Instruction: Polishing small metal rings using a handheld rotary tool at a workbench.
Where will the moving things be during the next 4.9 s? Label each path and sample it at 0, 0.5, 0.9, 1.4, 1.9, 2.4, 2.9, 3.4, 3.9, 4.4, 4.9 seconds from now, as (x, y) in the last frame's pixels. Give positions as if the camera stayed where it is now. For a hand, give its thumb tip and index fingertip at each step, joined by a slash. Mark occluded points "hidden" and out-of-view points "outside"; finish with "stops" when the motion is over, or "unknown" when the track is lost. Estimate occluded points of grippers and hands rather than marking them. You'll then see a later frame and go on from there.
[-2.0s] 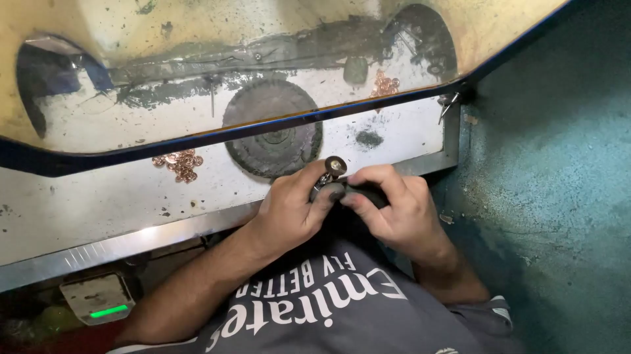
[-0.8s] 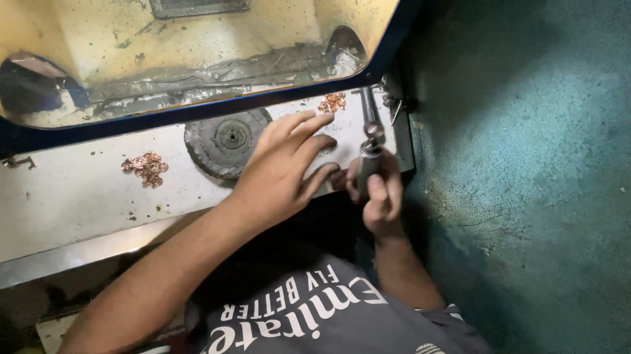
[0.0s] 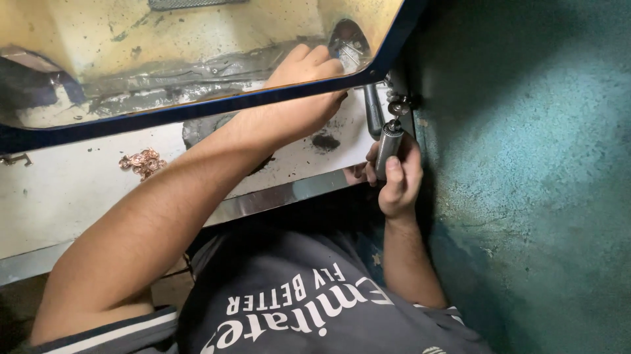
gray handheld rotary tool: (388, 150) (384, 150) (382, 151) (361, 136) (348, 134) (330, 120) (326, 117) (329, 120) (331, 132) (325, 145) (306, 153)
left hand: (330, 80)/(330, 92) (319, 105)/(312, 104) (305, 121)/(317, 97) (247, 150)/(245, 131) (268, 130)/(258, 106) (308, 81)/(292, 66) (283, 79)/(276, 77) (299, 97)/(277, 59) (251, 130)/(236, 131) (245, 125)/(236, 121) (242, 122)/(238, 119)
right hand: (390, 158)/(387, 135) (385, 158)/(385, 132) (383, 160)/(383, 131) (367, 153)/(377, 122) (350, 147)/(357, 117) (328, 130)/(340, 101) (323, 127)/(333, 100) (329, 129)/(337, 100) (318, 143)/(337, 114) (318, 153)/(328, 128) (296, 159)/(306, 138)

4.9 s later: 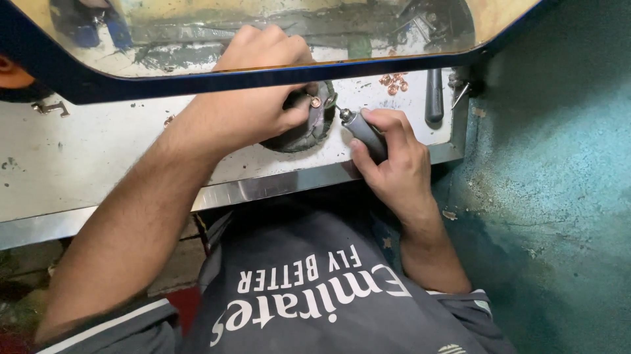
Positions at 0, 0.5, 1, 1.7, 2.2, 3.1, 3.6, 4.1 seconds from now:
gray handheld rotary tool: (366, 134) (354, 132) (353, 132) (352, 134) (360, 132) (350, 131) stops
right hand: (354, 140)/(368, 117) (347, 138)/(356, 115) (350, 139)/(354, 116) (346, 141)/(352, 118) (353, 138)/(364, 118) (346, 138)/(352, 114) (346, 141)/(352, 118) (348, 138)/(357, 113)

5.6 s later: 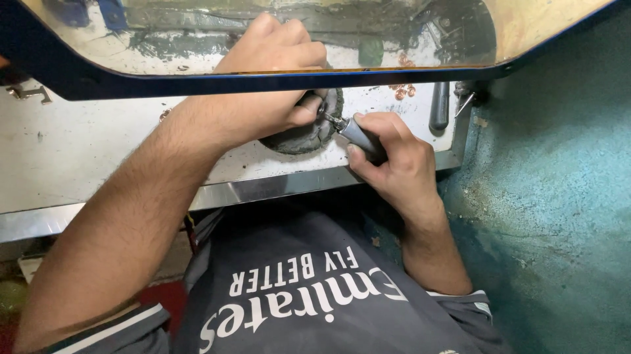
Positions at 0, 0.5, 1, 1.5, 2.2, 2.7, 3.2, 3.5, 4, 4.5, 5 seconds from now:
gray handheld rotary tool: (360, 138) (369, 133) (359, 135) (360, 138) (368, 137) (422, 134) (419, 134) (420, 134) (430, 139) (455, 143) (459, 141)
small copper ring: (321, 109) (322, 107) (324, 107) (323, 110) (321, 108) (323, 104) (325, 107) (311, 108) (190, 122) hidden hidden
left hand: (313, 90)/(306, 81) (311, 94)/(307, 84) (310, 89)/(305, 85) (314, 91)/(306, 86) (312, 89)/(308, 83) (303, 75)/(304, 88) (314, 99)/(308, 84) (299, 102)/(297, 89) (189, 137)/(187, 111) (204, 140)/(193, 103) (384, 83)/(380, 100)
right hand: (352, 145)/(360, 121) (360, 141)/(373, 115) (353, 143)/(363, 118) (352, 146)/(361, 121) (358, 146)/(368, 118) (413, 137)/(430, 117) (410, 139)/(427, 118) (413, 138)/(430, 118) (425, 141)/(442, 121) (455, 145)/(466, 125) (462, 142)/(468, 120)

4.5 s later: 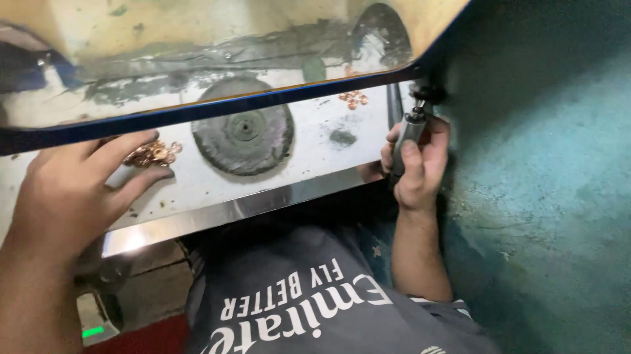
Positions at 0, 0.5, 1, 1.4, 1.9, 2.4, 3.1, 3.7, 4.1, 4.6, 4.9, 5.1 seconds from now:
gray handheld rotary tool: (409, 139) (411, 137) (410, 136) (407, 134) (373, 132) (351, 113) (354, 118) (324, 152) (316, 153) stops
small copper ring: hidden hidden hidden hidden (284, 151) (278, 145) (271, 137) stops
left hand: (164, 168)/(147, 136) (325, 92)/(326, 109) (341, 90)/(335, 109) (330, 76)/(337, 94) (280, 143)/(258, 144) (288, 64)/(288, 71) (257, 135)/(267, 134) (260, 120)/(246, 130) (247, 122)/(246, 123) (247, 118)/(245, 122) stops
right hand: (407, 141)/(418, 120) (412, 138)/(418, 115) (410, 137)/(417, 116) (406, 137)/(413, 116) (362, 135)/(378, 111) (341, 119)/(358, 91) (346, 125)/(363, 99) (312, 158)/(324, 136) (303, 158)/(312, 137) stops

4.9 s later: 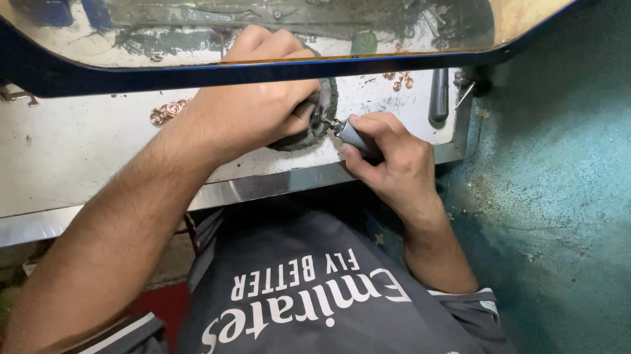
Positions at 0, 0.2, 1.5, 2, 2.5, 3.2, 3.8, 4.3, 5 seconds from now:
gray handheld rotary tool: (358, 139) (358, 139) (357, 141) (359, 141) (360, 138) (371, 128) (366, 129) (361, 140) (358, 138)
left hand: (293, 90)/(293, 96) (292, 91)/(296, 95) (301, 95)/(298, 95) (296, 91)/(297, 93) (300, 94)/(299, 94) (306, 96)/(304, 100) (301, 92)/(297, 96) (302, 98)/(305, 85) (305, 95)/(307, 85)
right hand: (346, 143)/(355, 124) (346, 143)/(355, 124) (345, 145)/(352, 123) (349, 146)/(356, 124) (347, 142)/(357, 119) (355, 140)/(365, 112) (350, 137)/(357, 111) (347, 144)/(363, 123) (343, 143)/(359, 122)

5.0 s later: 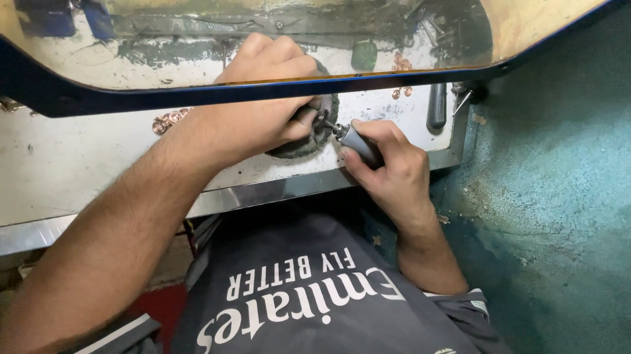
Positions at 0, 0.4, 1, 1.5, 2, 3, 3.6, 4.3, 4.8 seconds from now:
gray handheld rotary tool: (360, 146) (359, 148) (421, 140) (418, 136) (469, 142) (465, 146) (460, 145) (403, 103) (402, 102)
left hand: (308, 102)/(310, 93) (307, 104)/(304, 100) (312, 114)/(312, 114) (181, 119)/(189, 113) (352, 115)/(361, 101) (398, 72)/(391, 73) (377, 86)/(359, 87) (355, 52)/(347, 50) (358, 55)/(344, 50)
right hand: (345, 150)/(361, 129) (344, 152)/(357, 132) (413, 133)/(425, 120) (413, 133)/(426, 114) (488, 135)/(482, 122) (479, 138)/(475, 122) (472, 138)/(468, 123) (391, 106)/(414, 84) (390, 106)/(412, 83)

